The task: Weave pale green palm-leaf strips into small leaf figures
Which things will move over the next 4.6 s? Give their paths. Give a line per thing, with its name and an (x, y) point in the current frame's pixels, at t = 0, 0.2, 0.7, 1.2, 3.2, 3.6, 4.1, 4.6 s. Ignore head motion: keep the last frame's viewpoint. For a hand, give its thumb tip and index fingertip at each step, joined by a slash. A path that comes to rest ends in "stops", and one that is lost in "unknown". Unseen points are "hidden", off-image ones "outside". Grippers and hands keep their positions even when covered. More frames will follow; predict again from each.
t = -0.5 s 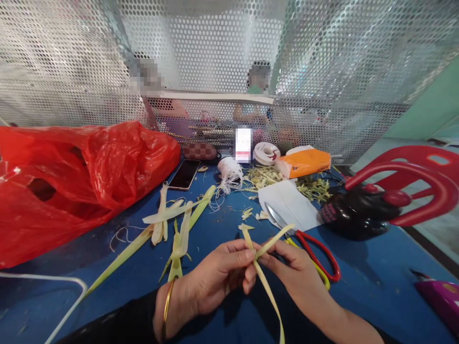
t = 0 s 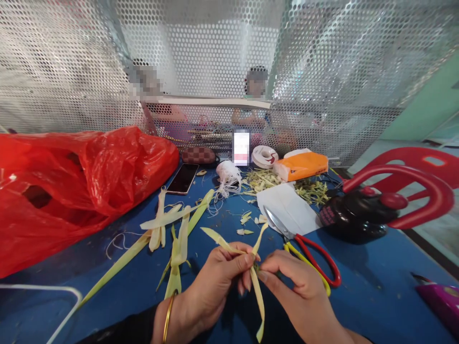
pale green woven palm-leaf figure: (253, 260) (253, 260) (254, 261) (253, 257) (253, 266) (253, 261) (258, 269) (259, 276)
left hand: (257, 253)/(257, 261) (256, 254)/(255, 261) (254, 254)/(260, 257) (256, 252)/(256, 260) (256, 263)/(256, 271) (257, 261)/(262, 269) (263, 269)/(263, 279) (268, 284)/(263, 291)
right hand: (261, 269)/(261, 285) (261, 266)/(262, 281) (258, 266)/(257, 267) (262, 263)/(254, 271) (254, 266)/(255, 281) (262, 260)/(254, 251) (262, 258)/(260, 266) (262, 260)/(261, 272)

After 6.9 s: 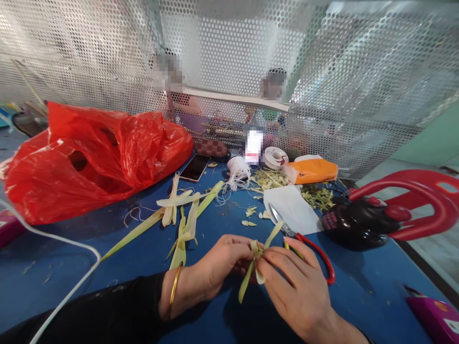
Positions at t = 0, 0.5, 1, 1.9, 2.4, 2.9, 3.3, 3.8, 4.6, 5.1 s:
pale green woven palm-leaf figure: (257, 250) (256, 246) (257, 247) (256, 249) (261, 250) (260, 249) (252, 241) (258, 248) (258, 251) (259, 245)
left hand: (258, 259)/(272, 261) (267, 250)/(268, 255) (266, 250)/(266, 251) (266, 253)/(265, 253) (265, 256)/(269, 257) (269, 255)/(270, 250) (255, 243)/(255, 244) (263, 251)/(264, 252) (257, 259)/(255, 267) (267, 255)/(265, 252)
right hand: (269, 268)/(254, 263) (263, 275)/(249, 273) (262, 275)/(248, 264) (259, 275)/(246, 267) (268, 253)/(268, 262) (264, 248)/(267, 258) (276, 246)/(267, 233) (268, 250)/(262, 256) (262, 250)/(269, 261) (262, 245)/(268, 258)

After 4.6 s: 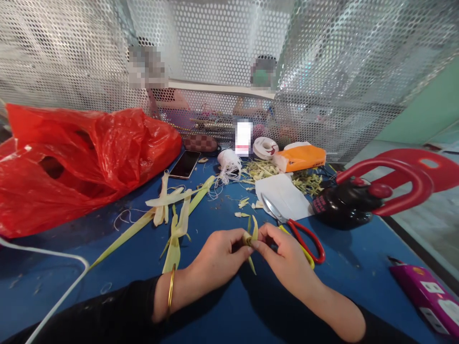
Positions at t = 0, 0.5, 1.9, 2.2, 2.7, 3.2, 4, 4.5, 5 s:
pale green woven palm-leaf figure: (250, 241) (250, 236) (243, 227) (243, 227) (247, 233) (251, 235) (253, 248) (248, 234) (253, 239)
left hand: (249, 249)/(247, 256) (257, 245)/(256, 242) (247, 227)/(247, 229) (248, 228)/(249, 232) (253, 239)/(256, 239) (254, 245)/(259, 240) (249, 256)/(262, 253) (249, 240)/(251, 241) (255, 249)/(260, 245)
right hand: (253, 239)/(261, 250) (253, 235)/(259, 247) (267, 229)/(263, 220) (265, 234)/(259, 233) (261, 242)/(250, 226) (260, 234)/(264, 249) (260, 242)/(253, 237) (267, 237)/(253, 239) (259, 232)/(260, 235)

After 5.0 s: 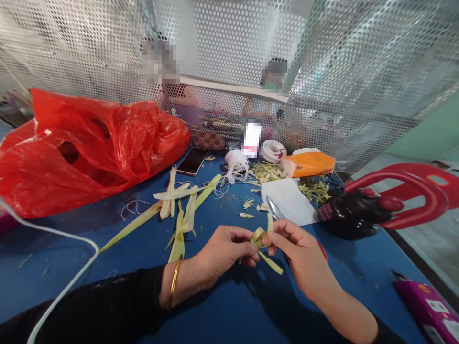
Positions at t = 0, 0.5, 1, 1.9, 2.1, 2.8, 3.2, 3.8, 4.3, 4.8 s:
pale green woven palm-leaf figure: (259, 240) (258, 239) (257, 248) (271, 274) (273, 277) (256, 244) (251, 236) (255, 240) (253, 239) (251, 235)
left hand: (261, 249)/(266, 246) (261, 248)/(266, 246) (248, 255)/(255, 267) (277, 289)/(269, 293) (278, 290)/(271, 298) (262, 251)/(259, 257) (259, 238)/(257, 245) (264, 244)/(260, 252) (259, 235)/(259, 240) (258, 233)/(256, 232)
right hand: (266, 233)/(267, 236) (266, 241)/(272, 250) (264, 247)/(255, 243) (260, 236)/(265, 250) (258, 239)/(262, 251) (262, 242)/(265, 255) (273, 248)/(265, 243) (265, 283)/(249, 272) (264, 308)/(244, 294) (259, 291)/(240, 277)

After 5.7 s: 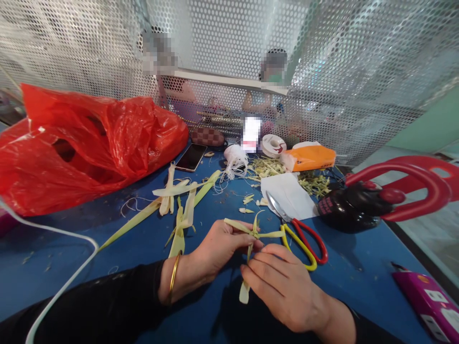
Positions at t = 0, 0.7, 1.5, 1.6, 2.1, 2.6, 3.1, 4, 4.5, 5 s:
pale green woven palm-leaf figure: (254, 234) (251, 232) (257, 245) (257, 247) (261, 253) (261, 247) (261, 241) (257, 257) (259, 268) (261, 266)
left hand: (259, 238)/(260, 230) (261, 238)/(258, 231) (264, 242)/(262, 249) (265, 243)/(261, 251) (263, 258)/(264, 261) (265, 249)/(263, 253) (262, 239)/(261, 251) (265, 267)/(257, 275) (266, 269)/(247, 273) (269, 271)/(267, 278)
right hand: (258, 282)/(241, 270) (263, 236)/(261, 247) (258, 232)/(258, 243) (259, 232)/(260, 247) (262, 233)/(263, 249) (264, 227)/(262, 240) (263, 228)/(264, 237) (253, 247)/(252, 247) (255, 251)/(259, 257) (259, 246)/(264, 257)

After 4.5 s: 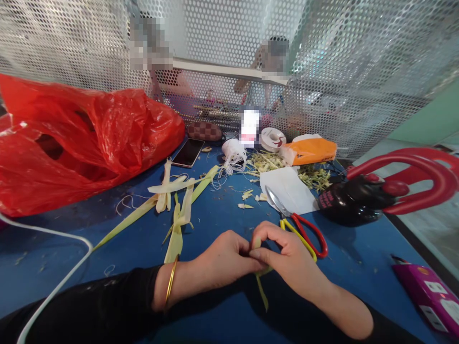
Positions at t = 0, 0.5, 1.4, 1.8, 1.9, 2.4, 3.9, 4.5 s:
pale green woven palm-leaf figure: (258, 265) (260, 262) (263, 262) (265, 269) (264, 267) (258, 236) (252, 228) (255, 233)
left hand: (265, 265)/(245, 270) (268, 268)/(266, 274) (270, 255)/(266, 269) (272, 268)/(266, 282) (271, 263)/(265, 276) (259, 223)/(258, 241) (264, 227)/(259, 236) (263, 232)/(257, 241)
right hand: (253, 247)/(258, 253) (258, 242)/(263, 253) (256, 237)/(262, 245) (256, 238)/(262, 248) (255, 235)/(260, 244) (269, 215)/(260, 218) (259, 229)/(258, 229) (266, 226)/(266, 240)

